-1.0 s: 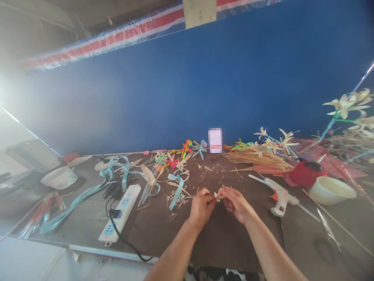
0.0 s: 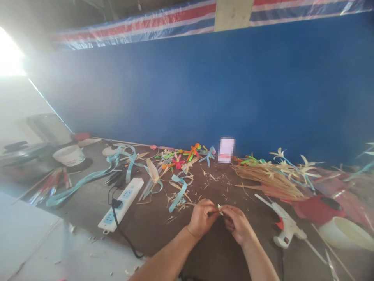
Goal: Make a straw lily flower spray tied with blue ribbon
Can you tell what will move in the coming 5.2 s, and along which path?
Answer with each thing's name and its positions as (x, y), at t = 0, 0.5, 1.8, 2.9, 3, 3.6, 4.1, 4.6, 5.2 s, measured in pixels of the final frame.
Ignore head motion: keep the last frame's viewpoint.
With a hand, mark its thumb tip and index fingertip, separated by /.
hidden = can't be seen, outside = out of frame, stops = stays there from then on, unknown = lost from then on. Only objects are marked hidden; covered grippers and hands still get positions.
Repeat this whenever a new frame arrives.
small straw lily flower: (220, 209) (216, 201) (209, 194) (215, 202) (216, 203) (218, 199) stops
left hand: (220, 212)/(221, 213) (215, 204)/(216, 206) (213, 198)/(214, 200) (219, 206)/(217, 206) (220, 206)/(218, 207) (221, 205)/(221, 205) stops
right hand: (222, 205)/(223, 211) (226, 187)/(224, 191) (221, 205)/(220, 203) (221, 209)/(217, 206) (222, 209)/(218, 206) (223, 208)/(219, 206) (224, 208)/(219, 206) (223, 208)/(220, 210) (223, 209)/(220, 210)

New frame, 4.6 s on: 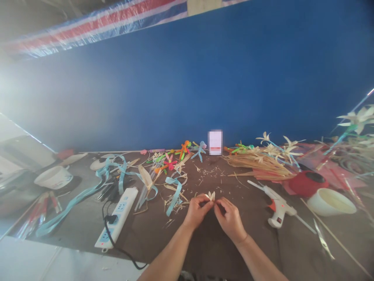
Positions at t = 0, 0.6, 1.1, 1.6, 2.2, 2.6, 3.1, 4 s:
white hot glue gun: (278, 205) (278, 205) (278, 205) (278, 205) (278, 205) (278, 205) (265, 204) (239, 202)
right hand: (217, 205)/(215, 208) (217, 206)/(214, 207) (220, 206)/(217, 210) (219, 207)/(216, 211) (224, 209)/(221, 210) (278, 216)/(285, 218) unknown

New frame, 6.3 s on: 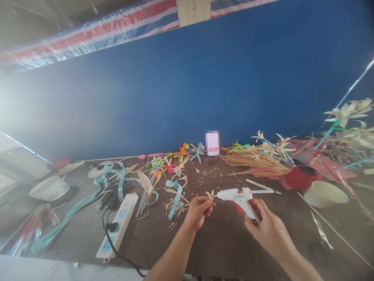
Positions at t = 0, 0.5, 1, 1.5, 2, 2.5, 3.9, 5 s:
white hot glue gun: (240, 198) (239, 199) (240, 199) (240, 199) (240, 199) (241, 199) (241, 208) (242, 207)
right hand: (250, 216)/(249, 207) (251, 217)/(250, 207) (251, 216)/(250, 207) (252, 217)/(250, 207) (252, 217)/(249, 206) (252, 217)/(251, 207) (246, 222)/(243, 212) (247, 222)/(245, 216)

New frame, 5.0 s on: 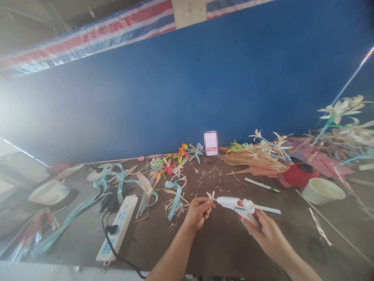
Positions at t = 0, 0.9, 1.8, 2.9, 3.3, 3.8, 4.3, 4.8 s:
small straw lily flower: (211, 197) (211, 197) (210, 195) (211, 197) (208, 194) (206, 192) (204, 192) (207, 194)
white hot glue gun: (240, 206) (239, 206) (273, 196) (277, 198) stops
left hand: (211, 201)/(214, 204) (211, 201)/(213, 204) (210, 200)/(213, 199) (212, 202)/(215, 206) (210, 200)/(213, 200) (207, 197)/(210, 197) (207, 197)/(209, 196) (209, 199)/(212, 199)
right hand: (245, 220)/(243, 214) (245, 220)/(244, 216) (273, 204)/(275, 201) (223, 198)/(215, 195) (227, 198)/(223, 197) (228, 212)/(226, 215) (226, 207)/(225, 211) (212, 198)/(213, 204)

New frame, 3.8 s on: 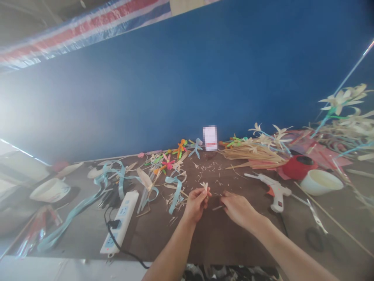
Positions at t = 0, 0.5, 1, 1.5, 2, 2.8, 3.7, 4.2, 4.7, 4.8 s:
small straw lily flower: (205, 187) (204, 186) (207, 188) (207, 188) (211, 193) (214, 199) (222, 206) (223, 209) (218, 204) (217, 204)
left hand: (207, 191)/(210, 191) (206, 190)/(209, 190) (209, 193)/(212, 193) (210, 195)/(212, 193) (214, 199)/(213, 199) (218, 203)/(215, 200) (223, 210)/(220, 206) (225, 213)/(224, 211) (220, 208)/(219, 207) (219, 207)/(219, 207)
right hand: (227, 205)/(225, 208) (225, 200)/(224, 204) (211, 192)/(212, 198) (212, 193)/(212, 198) (215, 198)/(217, 199) (221, 202)/(219, 201) (221, 199)/(221, 204) (223, 196)/(222, 202) (223, 212)/(221, 209) (222, 214)/(221, 210)

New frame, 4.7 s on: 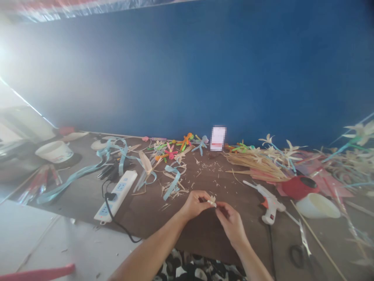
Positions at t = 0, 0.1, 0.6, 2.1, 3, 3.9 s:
small straw lily flower: (213, 201) (212, 201) (215, 202) (217, 206) stops
left hand: (215, 205)/(213, 204) (214, 204)/(213, 204) (216, 208)/(216, 206) (218, 210)/(220, 209) (218, 211)/(220, 212) (218, 210)/(219, 213)

